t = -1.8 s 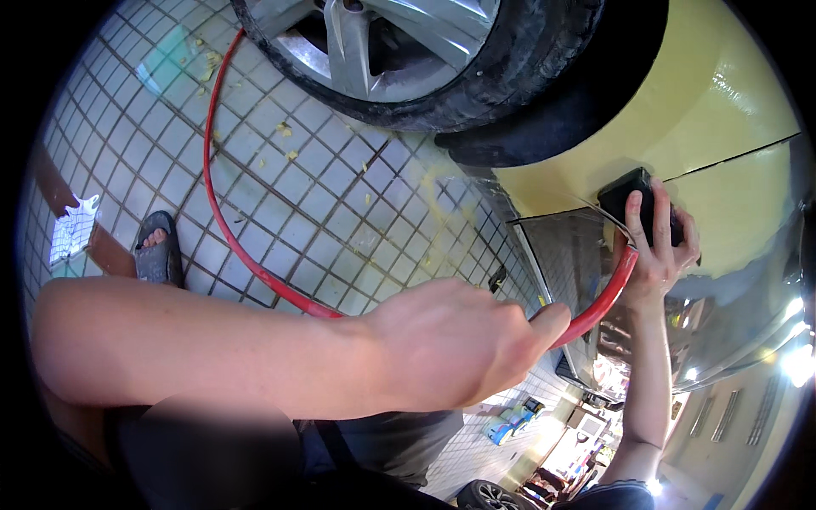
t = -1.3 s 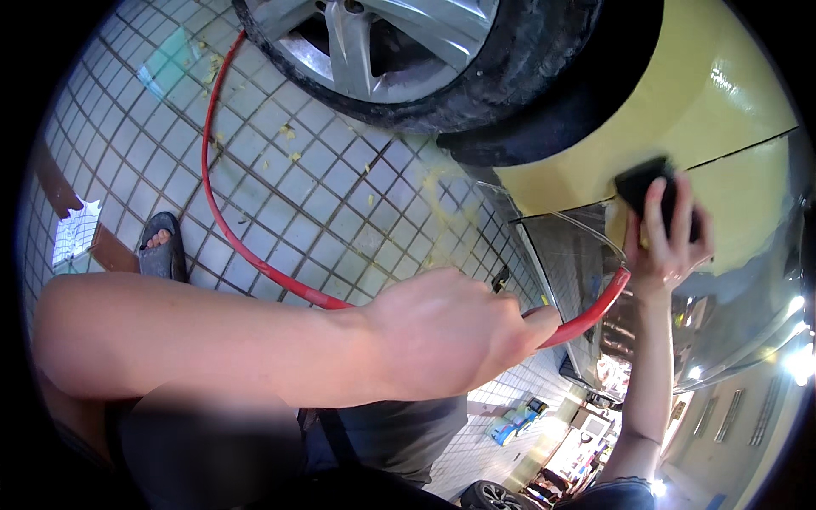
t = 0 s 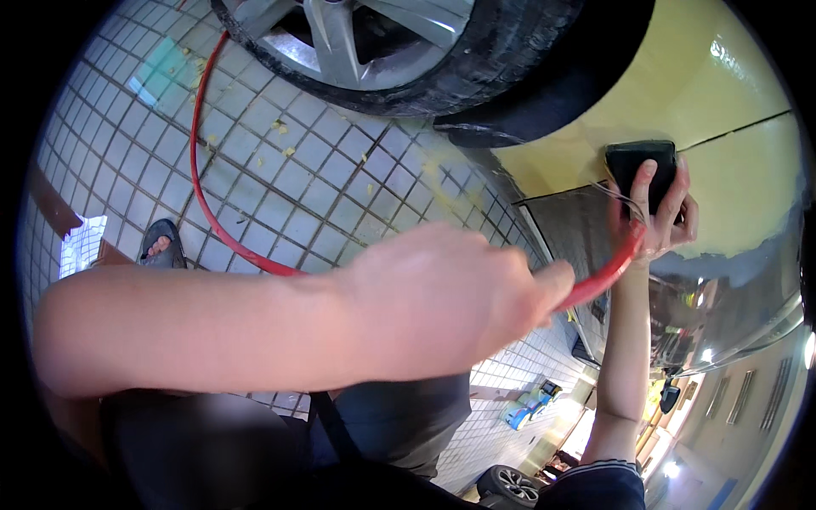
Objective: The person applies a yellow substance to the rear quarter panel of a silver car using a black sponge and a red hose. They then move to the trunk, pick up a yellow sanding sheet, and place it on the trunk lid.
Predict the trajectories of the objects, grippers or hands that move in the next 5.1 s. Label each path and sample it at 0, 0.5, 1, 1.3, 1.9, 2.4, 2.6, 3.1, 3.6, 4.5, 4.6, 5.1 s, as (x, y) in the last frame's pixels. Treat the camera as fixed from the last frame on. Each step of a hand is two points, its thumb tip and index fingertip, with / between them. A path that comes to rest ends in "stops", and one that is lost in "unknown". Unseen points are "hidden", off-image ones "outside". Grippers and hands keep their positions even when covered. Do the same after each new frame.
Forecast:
red water hose: (593, 286) (601, 132) (659, 164) (607, 184) (572, 186) (557, 187) (541, 152) (552, 166) (553, 163) hidden hidden hidden
small black and green sanding block: (641, 176) (643, 210) (389, 256) (432, 239) (404, 245) (470, 236) (523, 231) (617, 229) (637, 189) hidden hidden hidden
worn black sandpaper: (641, 176) (643, 210) (389, 256) (432, 239) (404, 245) (470, 236) (523, 231) (617, 229) (637, 189) hidden hidden hidden
left hand: (525, 316)/(513, 286) (532, 164)/(514, 136) (645, 147)/(680, 143) (582, 150)/(637, 158) (542, 158)/(603, 169) (525, 158)/(590, 156) (518, 107)/(594, 96) (522, 131)/(588, 104) (522, 135)/(592, 104) unknown
right hand: (619, 184)/(649, 166) (618, 199)/(641, 178) (405, 289)/(380, 244) (421, 274)/(414, 204) (389, 276)/(388, 212) (447, 262)/(466, 192) (496, 248)/(541, 194) (584, 215)/(634, 207) (606, 189)/(637, 170) unknown

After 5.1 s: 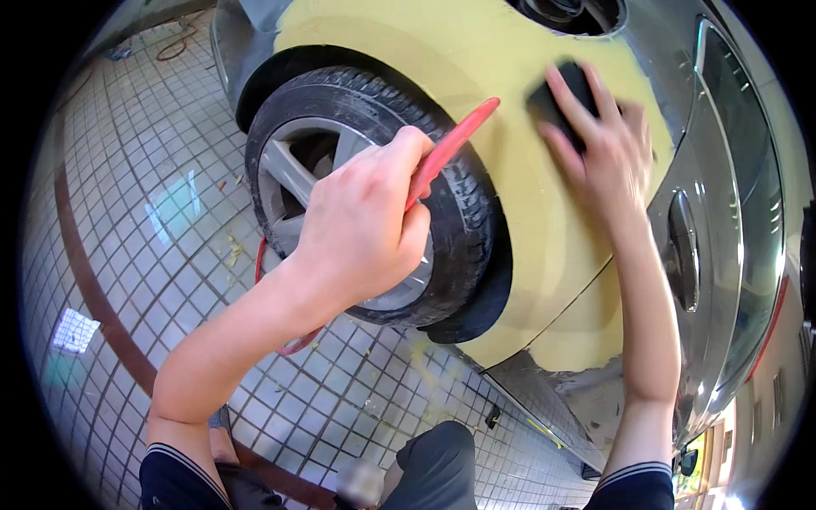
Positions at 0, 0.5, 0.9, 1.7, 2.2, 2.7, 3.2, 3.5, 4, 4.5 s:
red water hose: (446, 149) (400, 156) (459, 192) (560, 219) (518, 231) (490, 236) (506, 261) (504, 270) (502, 294) (451, 185)
small black and green sanding block: (566, 102) (539, 247) (568, 91) (388, 363) (396, 374) (386, 365) (385, 372) (390, 372) (390, 374) (378, 368)
worn black sandpaper: (566, 102) (539, 247) (568, 91) (388, 363) (396, 374) (384, 365) (385, 372) (390, 372) (390, 374) (378, 368)
left hand: (398, 198)/(419, 171) (351, 213)/(375, 186) (407, 235)/(435, 212) (512, 229)/(541, 214) (482, 255)/(496, 233) (461, 270)/(476, 239) (473, 285)/(499, 253) (481, 295)/(505, 273) (470, 312)/(479, 293) (449, 218)/(454, 177)
right hand: (550, 134)/(546, 83) (519, 269)/(525, 230) (553, 123)/(565, 74) (376, 386)/(383, 351) (385, 369)/(392, 348) (404, 345)/(375, 345) (404, 347)/(375, 344) (413, 352)/(385, 349) (408, 349)/(380, 351) (402, 350)/(369, 351)

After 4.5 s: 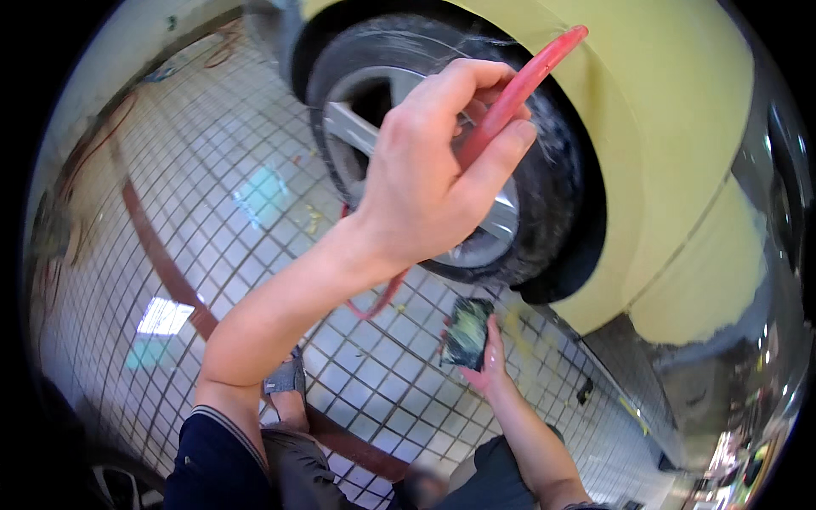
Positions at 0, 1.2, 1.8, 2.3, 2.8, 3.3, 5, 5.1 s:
red water hose: (516, 93) (513, 295) (513, 298) (510, 298) (511, 294) (513, 298) (507, 268) (501, 265)
small black and green sanding block: (467, 333) (470, 351) (474, 351) (480, 344) (499, 342) (574, 335) (649, 207) (647, 223)
worn black sandpaper: (467, 333) (470, 351) (474, 351) (480, 344) (499, 342) (574, 335) (649, 207) (647, 223)
left hand: (522, 132)/(519, 84) (496, 316)/(515, 292) (494, 326)/(519, 295) (490, 329)/(514, 294) (486, 320)/(514, 293) (484, 322)/(516, 295) (465, 311)/(472, 279) (458, 308)/(465, 278)
right hand: (495, 314)/(459, 314) (498, 318)/(465, 318) (500, 322)/(471, 321) (508, 320)/(485, 313) (514, 323)/(527, 311) (559, 334)/(605, 319) (611, 217)/(669, 181) (618, 232)/(682, 197)

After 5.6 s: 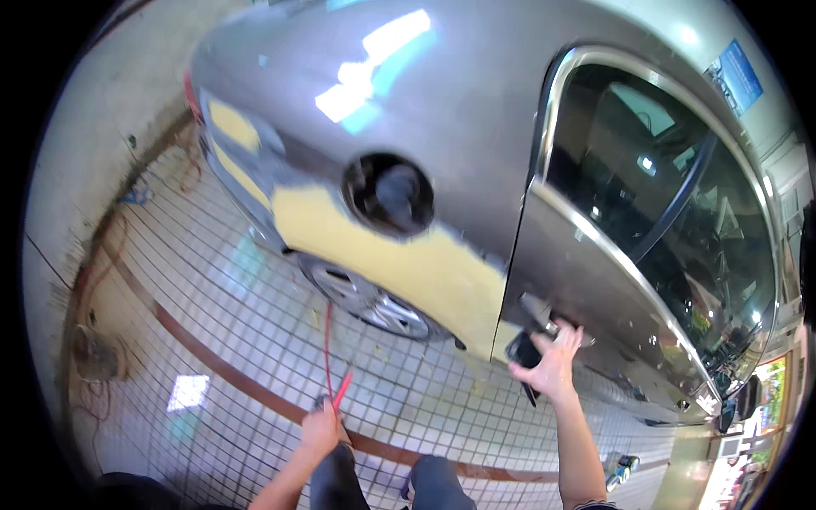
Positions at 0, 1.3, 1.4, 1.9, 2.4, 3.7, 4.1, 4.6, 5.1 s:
red water hose: (340, 393) (350, 361) (359, 366) (393, 403) (343, 407) stops
small black and green sanding block: (527, 352) outside outside outside outside (169, 74) (263, 3) (278, 7) (278, 7)
worn black sandpaper: (527, 352) outside outside outside outside (137, 102) (130, 190) (143, 120) (169, 48)
silver rear car door: (625, 300) (645, 426) (639, 459) (654, 499) stops
left hand: (341, 415)/(328, 403) (312, 421)/(308, 410) (317, 434)/(314, 422) (336, 491)/(365, 472) (136, 358)/(139, 354) (119, 103)/(144, 101) (129, 190)/(131, 194) (141, 115)/(145, 123) (168, 42)/(172, 46)
right hand: (513, 370)/(533, 340) outside outside outside outside (186, 65)/(180, 85) (256, 28)/(275, 5) (373, 4)/outside outside

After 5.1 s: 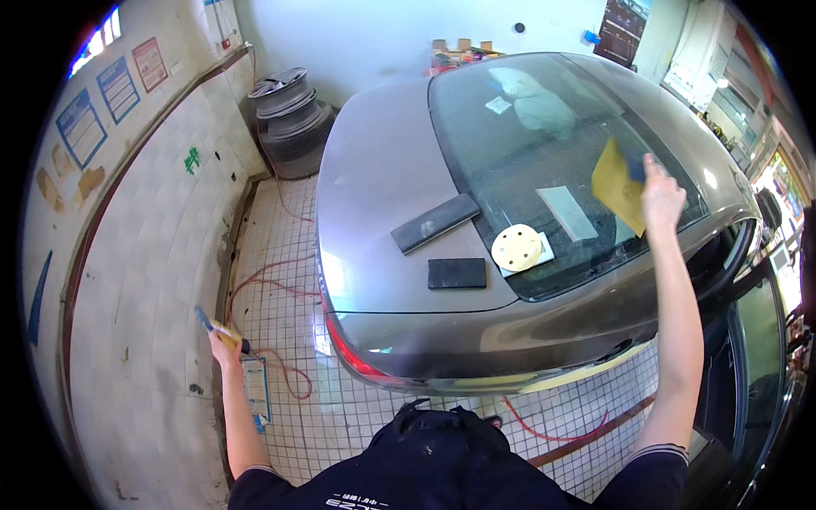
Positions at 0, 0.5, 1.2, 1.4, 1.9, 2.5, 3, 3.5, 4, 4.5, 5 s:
worn black sandpaper: (222, 331) (340, 163) (447, 219) stops
yellow-backed sandpaper sheet: (622, 185) (662, 318) (557, 343) (564, 339) (543, 376) (548, 393) (553, 402) (562, 392) (589, 350) (566, 357) (543, 385)
left hand: (215, 329)/(219, 325) (360, 201)/(333, 164) (532, 311)/(535, 291) (548, 330)/(547, 307) (526, 355)/(516, 351) (521, 385)/(514, 385) (517, 389)/(514, 389) (524, 372)/(518, 368) (495, 342)/(492, 337) (467, 337)/(477, 337) (470, 368)/(489, 379)
right hand: (653, 184)/(650, 161) (684, 320)/(686, 315) (582, 363)/(581, 347) (572, 376)/(575, 343) (533, 436)/(541, 374) (540, 390)/(535, 377) (512, 392)/(520, 390) (546, 369)/(550, 370) (583, 370)/(632, 332) (596, 353)/(579, 348) (605, 373)/(582, 377)

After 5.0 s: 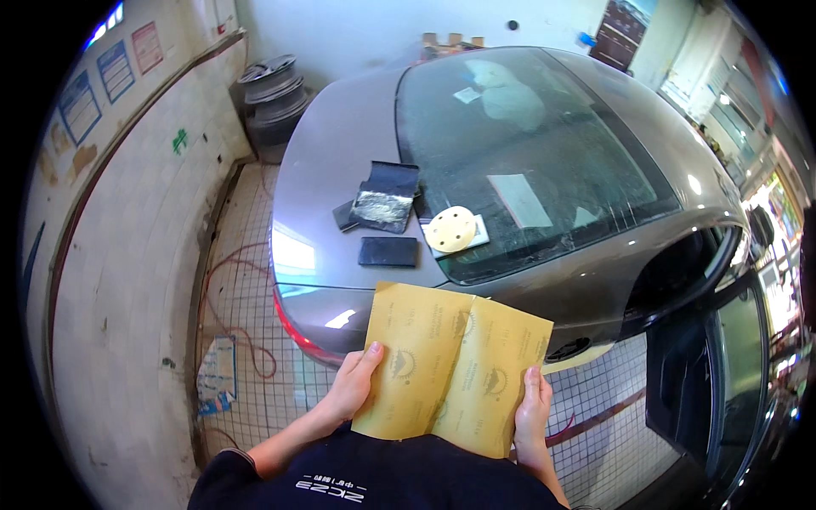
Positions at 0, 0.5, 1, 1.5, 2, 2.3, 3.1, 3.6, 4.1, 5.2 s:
worn black sandpaper: (385, 200) (385, 200) (385, 200) (384, 199) (379, 194) (382, 193) (358, 192) (418, 298) (562, 434) (628, 494)
yellow-backed sandpaper sheet: (453, 370) (357, 359) (259, 345) (250, 375) (244, 385) (238, 375) (244, 349) (352, 287) (529, 389) (610, 479)
torn half sheet of yellow-backed sandpaper: hidden (503, 363) (533, 191) (503, 184) stops
long black and green sanding block: (345, 217) (345, 217) (345, 217) (345, 217) (358, 207) (367, 203) (340, 197) (399, 301) (548, 442) (631, 481)
left hand: (377, 343)/(402, 358) (321, 355)/(345, 365) (236, 357)/(255, 349) (230, 389)/(247, 381) (226, 394)/(244, 388) (226, 385)/(244, 381) (239, 359)/(250, 355) (341, 329)/(336, 308) (501, 441)/(508, 417) (616, 482)/(641, 459)
right hand: (536, 368)/(512, 369) (543, 354)/(523, 347) (528, 169)/(550, 153) (424, 204)/(378, 186) (419, 205)/(387, 179) (425, 199)/(392, 177) (409, 202)/(385, 176) (423, 341)/(452, 313) (522, 463)/(546, 441) (601, 500)/(611, 488)

